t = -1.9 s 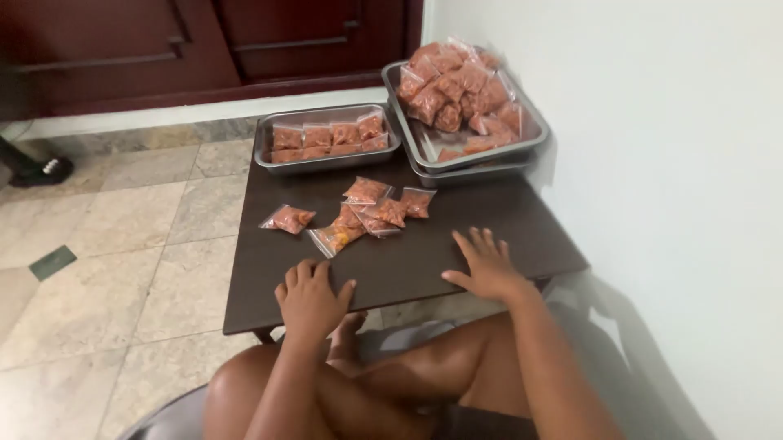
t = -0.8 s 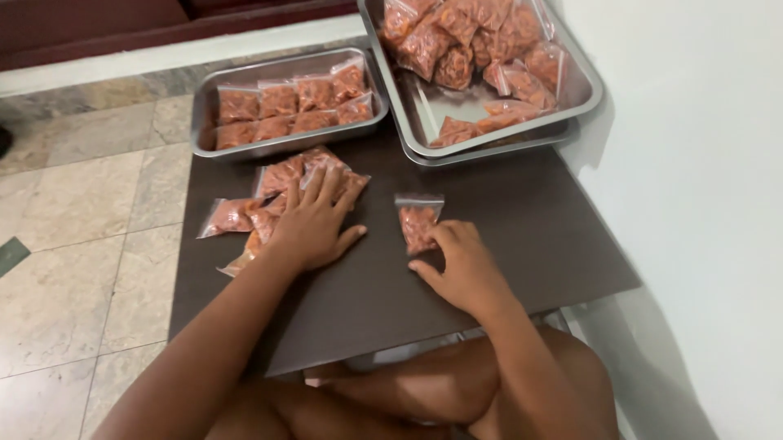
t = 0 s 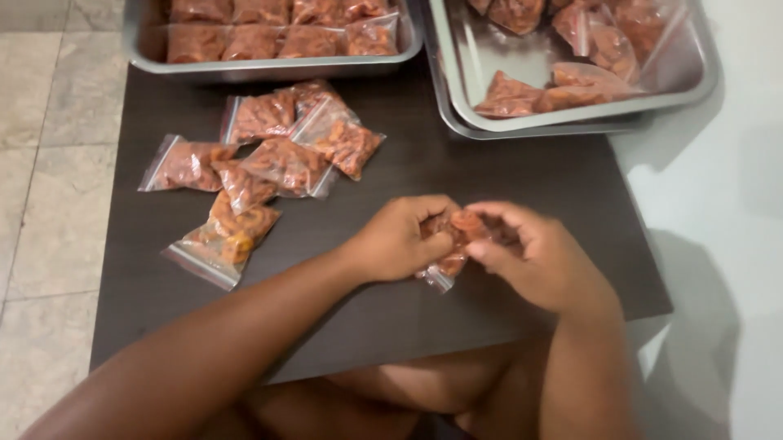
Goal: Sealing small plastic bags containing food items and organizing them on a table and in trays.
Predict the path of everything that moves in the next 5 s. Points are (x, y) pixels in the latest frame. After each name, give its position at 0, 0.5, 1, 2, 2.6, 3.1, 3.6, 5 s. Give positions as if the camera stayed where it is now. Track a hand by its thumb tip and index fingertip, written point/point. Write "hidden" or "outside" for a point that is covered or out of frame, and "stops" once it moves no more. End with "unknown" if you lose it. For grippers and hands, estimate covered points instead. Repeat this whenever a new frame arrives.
small zip bag of red-orange snacks: (450, 247) (431, 244) (449, 259) (441, 263) (471, 261) (452, 261) (443, 264) (457, 242)
left hand: (450, 245)/(460, 237) (428, 229)/(434, 216) (438, 254)/(445, 246) (442, 264)/(442, 245) (460, 275)/(468, 243) (450, 264)/(440, 220) (438, 265)/(444, 215) (431, 254)/(440, 237)
right hand: (481, 235)/(474, 201) (454, 254)/(457, 253) (480, 266)/(488, 260) (477, 260)/(479, 257) (501, 233)/(506, 240) (473, 270)/(478, 225) (473, 257)/(478, 242) (462, 277)/(459, 256)

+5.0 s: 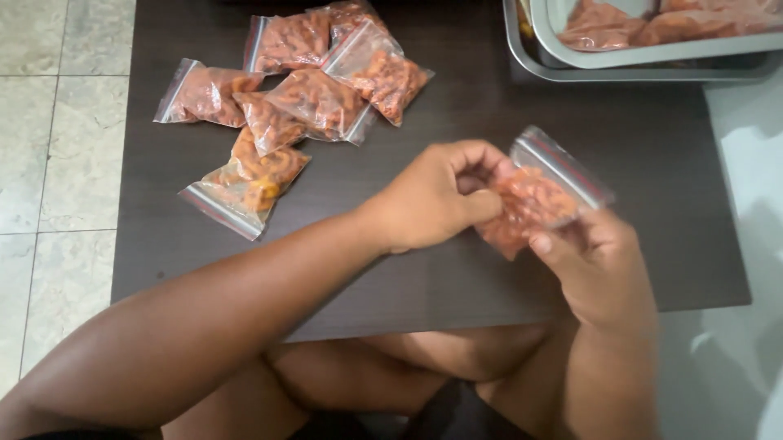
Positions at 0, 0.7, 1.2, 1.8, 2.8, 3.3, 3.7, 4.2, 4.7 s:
small zip bag of red-orange snacks: (541, 196) (526, 193) (554, 189) (535, 224) (521, 242) (540, 215) (530, 213) (524, 236) (530, 237)
left hand: (498, 208)/(513, 188) (511, 227)/(532, 187) (514, 200)/(510, 141) (521, 228)/(521, 208) (506, 238)/(513, 224) (512, 223)/(520, 182) (514, 219)/(525, 166) (525, 230)/(528, 201) (518, 229)/(525, 206)
right hand: (530, 241)/(528, 214) (579, 207)/(614, 186) (552, 225)/(550, 197) (541, 229)/(545, 206) (513, 257)/(528, 240) (547, 239)/(557, 235) (544, 248)/(554, 222) (546, 257)/(555, 217) (555, 238)/(568, 216)

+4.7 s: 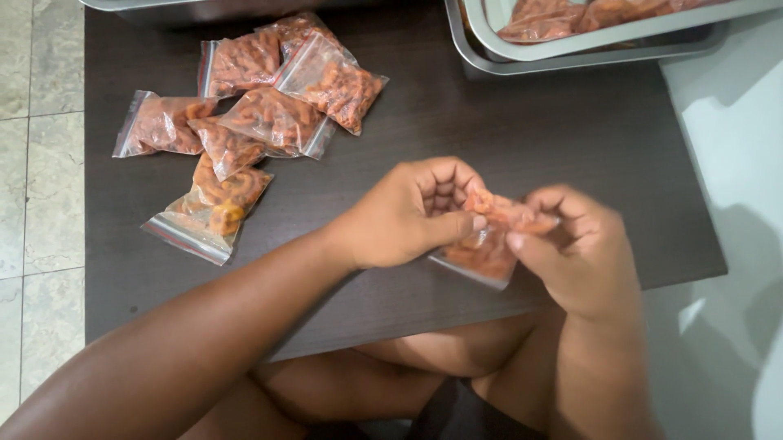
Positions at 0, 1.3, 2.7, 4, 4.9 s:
small zip bag of red-orange snacks: (492, 237) (489, 209) (510, 171) (615, 153) (614, 91)
small zip bag of red-orange snacks: (338, 86) (338, 86) (344, 82) (464, 152) (575, 165)
small zip bag of red-orange snacks: (281, 121) (281, 121) (254, 115) (362, 113) (393, 122)
left hand: (476, 231)/(480, 208) (473, 214)/(485, 190) (372, 128)/(328, 62) (419, 132)/(427, 83) (395, 138)/(388, 112)
right hand: (520, 235)/(528, 212) (504, 234)/(512, 200) (497, 227)/(499, 213) (484, 222)/(481, 176) (536, 200)/(551, 151)

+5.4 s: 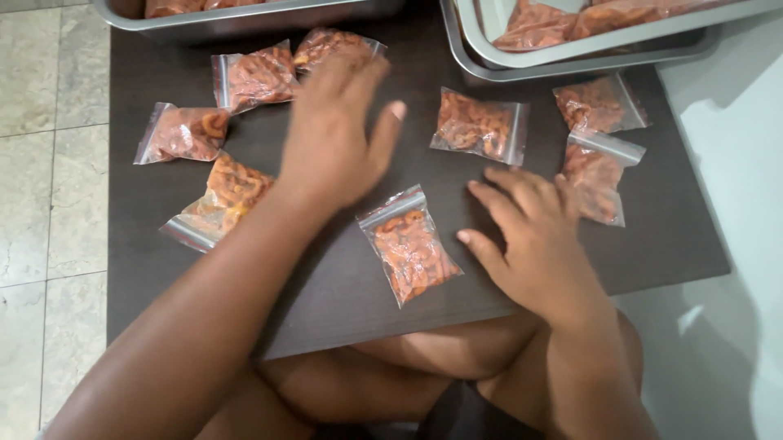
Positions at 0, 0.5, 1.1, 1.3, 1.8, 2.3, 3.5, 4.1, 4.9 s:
small zip bag of red-orange snacks: (480, 126) (472, 141) (482, 213) (534, 183) (558, 188) hidden hidden (634, 173) (634, 173)
small zip bag of red-orange snacks: (336, 51) (391, 92) (431, 116) (429, 118) (483, 126) (524, 116) (541, 106) stops
small zip bag of red-orange snacks: (256, 77) (256, 77) (256, 77) (256, 77) (256, 77) (371, 108) (545, 156) (540, 177) (572, 178)
small zip bag of red-orange snacks: (182, 133) (182, 133) (182, 133) (182, 133) (182, 133) (182, 133) (471, 142) (582, 137) (615, 130)
small zip bag of yellow-orange snacks: (220, 202) (220, 202) (220, 202) (220, 202) (220, 202) (220, 202) (220, 202) (273, 211) (482, 157)
left hand: (398, 113)/(391, 73) (397, 129)/(384, 100) (422, 160)/(423, 128) (410, 128)/(397, 119) (394, 124)/(390, 90) (371, 124)/(329, 90) (428, 199)/(467, 152) (296, 174)/(251, 183) (428, 177)/(456, 148)
right hand: (462, 236)/(473, 183) (450, 230)/(464, 176) (497, 256)/(508, 248) (539, 225)/(558, 237) (458, 222)/(481, 173) (486, 191)/(530, 127) (523, 199)/(584, 124) (508, 217)/(531, 215) (424, 260)/(440, 188)

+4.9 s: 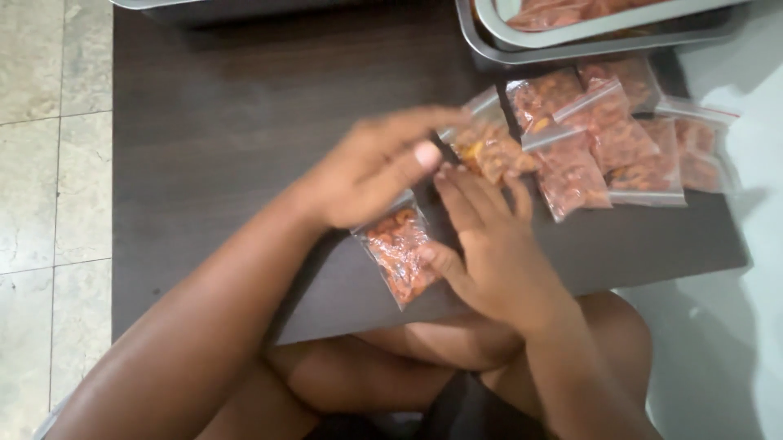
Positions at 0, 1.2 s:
small zip bag of yellow-orange snacks: (486, 142) (476, 96)
left hand: (429, 161)/(459, 132) (103, 436)/(66, 375)

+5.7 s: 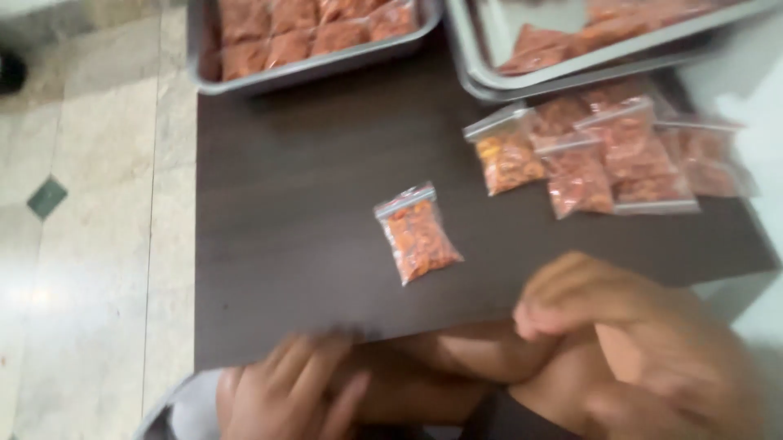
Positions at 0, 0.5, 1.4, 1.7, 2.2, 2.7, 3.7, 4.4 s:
small zip bag of red-orange snacks: (417, 235) (467, 194) (405, 201) (352, 161) (421, 155) (440, 165) (454, 168) (432, 184)
right hand: (604, 408)/(543, 337) (476, 252)/(491, 190) (444, 206)/(454, 205) (432, 182)/(430, 169) (482, 186)/(469, 164) (469, 212)/(474, 197) (477, 197)/(486, 192) (474, 199)/(486, 186)

